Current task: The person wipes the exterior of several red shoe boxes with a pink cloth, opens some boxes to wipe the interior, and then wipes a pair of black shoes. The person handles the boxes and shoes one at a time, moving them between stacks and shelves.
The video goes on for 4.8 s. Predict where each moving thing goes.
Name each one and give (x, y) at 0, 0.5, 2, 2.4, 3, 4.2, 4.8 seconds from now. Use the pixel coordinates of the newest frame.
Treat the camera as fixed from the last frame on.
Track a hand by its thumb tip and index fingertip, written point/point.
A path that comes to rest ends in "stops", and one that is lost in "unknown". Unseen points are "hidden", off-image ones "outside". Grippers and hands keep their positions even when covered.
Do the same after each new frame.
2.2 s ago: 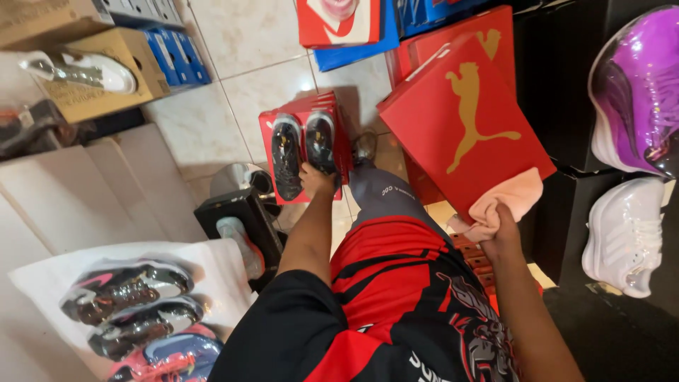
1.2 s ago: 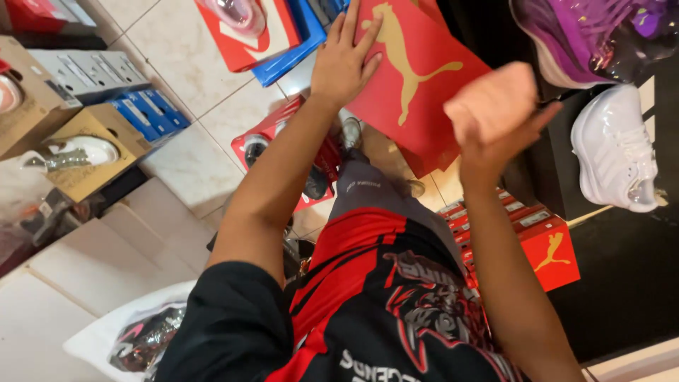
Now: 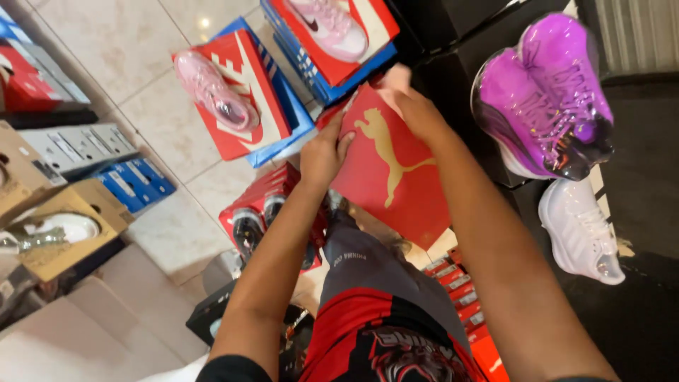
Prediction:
pink cloth: (395, 83) (401, 197) (358, 189) (336, 167) (334, 167) (362, 241) (384, 101)
red Puma shoe box: (390, 164) (405, 166) (401, 181) (395, 162) (402, 167) (395, 192) (403, 177)
left hand: (353, 136)/(344, 114) (352, 137)/(344, 115) (376, 215)/(372, 191) (325, 163)/(316, 151) (310, 139)/(308, 131) (349, 228)/(344, 208) (372, 132)/(368, 109)
right hand: (388, 98)/(390, 88) (390, 215)/(383, 198) (397, 203)/(415, 168) (395, 196)/(425, 153) (400, 196)/(430, 154) (442, 241)/(447, 208) (496, 246)/(531, 205)

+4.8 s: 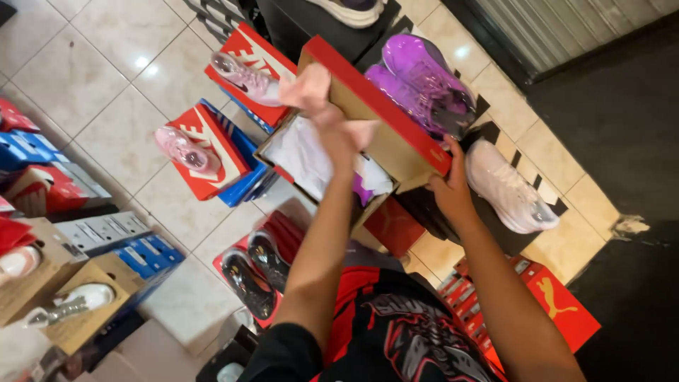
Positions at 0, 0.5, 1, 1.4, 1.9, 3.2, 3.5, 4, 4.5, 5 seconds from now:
pink cloth: (318, 101) (384, 136) (415, 174) (412, 178) (297, 174) (321, 219) (340, 243) (440, 248) (529, 260) (526, 262)
red Puma shoe box: (345, 149) (347, 156) (349, 149) (354, 146) (338, 147) (350, 168) (381, 189) (573, 290) (630, 289) (604, 275)
left hand: (318, 127)/(308, 109) (393, 144)/(392, 122) (412, 183)/(413, 163) (399, 181)/(400, 163) (290, 172)/(291, 154) (319, 188)/(311, 185) (346, 211)/(330, 208) (458, 225)/(453, 216) (547, 252)/(543, 250) (547, 251)/(537, 249)
right hand: (436, 182)/(447, 139) (450, 193)/(459, 155) (454, 193)/(463, 155) (458, 194)/(471, 157) (369, 231)/(380, 175) (395, 186)/(407, 189) (423, 225)/(436, 206) (610, 349)/(606, 321) (672, 325)/(665, 320) (635, 307)/(639, 308)

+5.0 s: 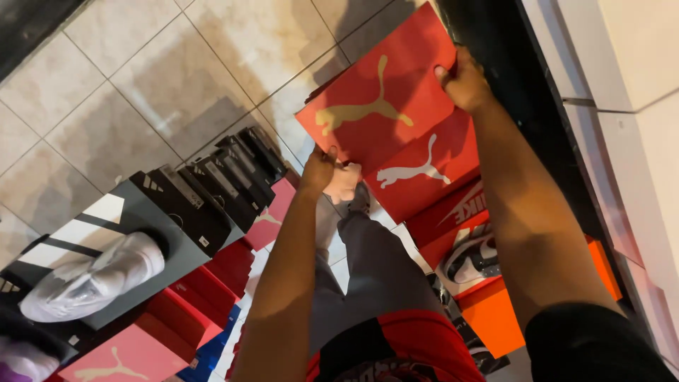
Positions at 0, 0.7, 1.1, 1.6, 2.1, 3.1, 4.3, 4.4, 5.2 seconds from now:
pink cloth: (343, 183) (322, 251) (306, 285) (311, 286) (311, 285) hidden outside outside outside
red Puma shoe box: (380, 98) (473, 130) stops
red Puma shoe box: (271, 215) (271, 215) (271, 215) (271, 215) (271, 215) (271, 215) (269, 338) outside outside
left hand: (334, 151)/(335, 150) (312, 254)/(305, 251) (291, 276)/(292, 274) (293, 278)/(296, 272) (294, 279)/(296, 271) (264, 250)/(252, 233) outside/(233, 377) outside outside
right hand: (441, 68)/(451, 49) (332, 211)/(331, 202) (342, 244)/(344, 241) (352, 75)/(366, 36) (348, 76)/(359, 45) (334, 211)/(329, 194) (322, 339)/(321, 309) outside/(315, 366) outside

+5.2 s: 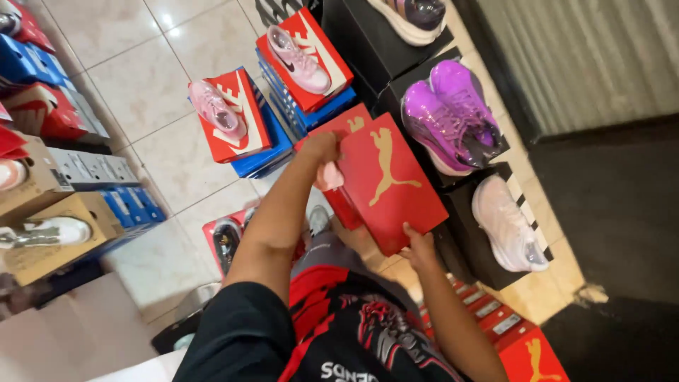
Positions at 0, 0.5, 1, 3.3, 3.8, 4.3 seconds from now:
pink cloth: (330, 176) (403, 190) (359, 179) (408, 187) (390, 241) (414, 269)
red Puma shoe box: (388, 180) (390, 176) (388, 174) (394, 168) (383, 179) (407, 184)
left hand: (342, 155)/(338, 145) (378, 150)/(379, 140) (348, 147)/(343, 127) (355, 138)/(350, 123) (347, 139)/(341, 124) (411, 277)/(416, 257)
right hand: (401, 218)/(419, 225) (390, 209)/(415, 183) (349, 193)/(347, 173) (404, 197)/(407, 181) (404, 241)/(402, 235) (406, 267)/(404, 272)

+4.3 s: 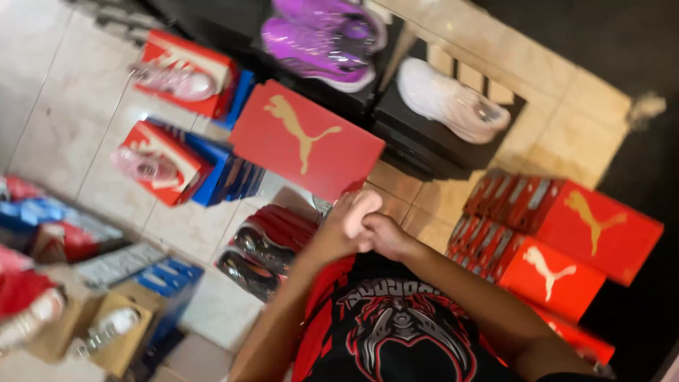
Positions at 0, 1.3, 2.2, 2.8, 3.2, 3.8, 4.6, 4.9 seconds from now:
pink cloth: (362, 214) (379, 228) (325, 134) (317, 109) (357, 204) (341, 226) (274, 187) (318, 216)
red Puma shoe box: (308, 141) (313, 166) (322, 197) (318, 184) (306, 183) (322, 162) (351, 171) (437, 199)
left hand: (356, 224)/(355, 203) (348, 220)/(365, 218) (325, 129)/(301, 119) (330, 117)/(305, 101) (359, 205)/(361, 192) (343, 200)/(323, 194) (298, 173)/(291, 175) (346, 197)/(341, 196)
right hand: (356, 215)/(358, 221) (356, 199)/(352, 161) (426, 200)/(407, 151) (436, 193)/(410, 150) (409, 213)/(394, 167) (373, 192)/(369, 153) (396, 178)/(416, 173) (495, 216)/(490, 197)

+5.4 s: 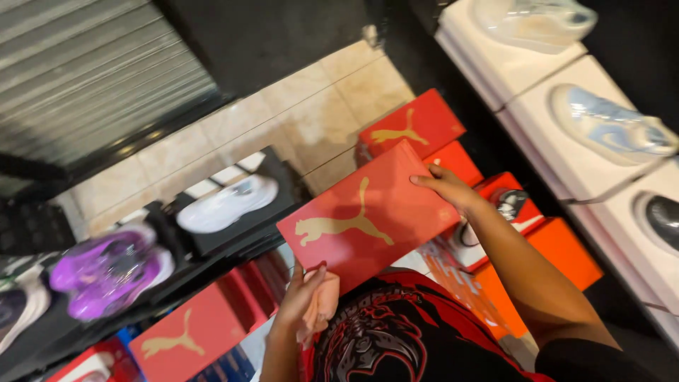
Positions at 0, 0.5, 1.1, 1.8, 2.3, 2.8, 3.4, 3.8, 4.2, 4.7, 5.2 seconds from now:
pink cloth: (320, 302) (360, 219) (372, 181) (375, 180) (381, 196) (376, 204) (366, 208) (362, 218) (390, 255) (312, 380) outside
red Puma shoe box: (366, 221) (407, 149) (405, 110) (405, 139) (401, 144) (399, 151) (392, 144) (412, 151) stops
left hand: (323, 265)/(310, 248) (371, 180)/(352, 183) (372, 160)/(367, 162) (375, 168)/(364, 156) (371, 171)/(357, 172) (368, 170)/(364, 178) (367, 180)/(355, 173) (352, 193)/(351, 194) (377, 253)/(370, 243) (299, 369)/(284, 359) outside
right hand: (414, 177)/(412, 171) (433, 129)/(440, 128) (428, 87)/(437, 85) (446, 116)/(456, 110) (438, 112)/(444, 108) (440, 136)/(451, 121) (418, 158)/(450, 145) (394, 230)/(398, 209) (389, 252)/(393, 233) outside/(281, 370) outside

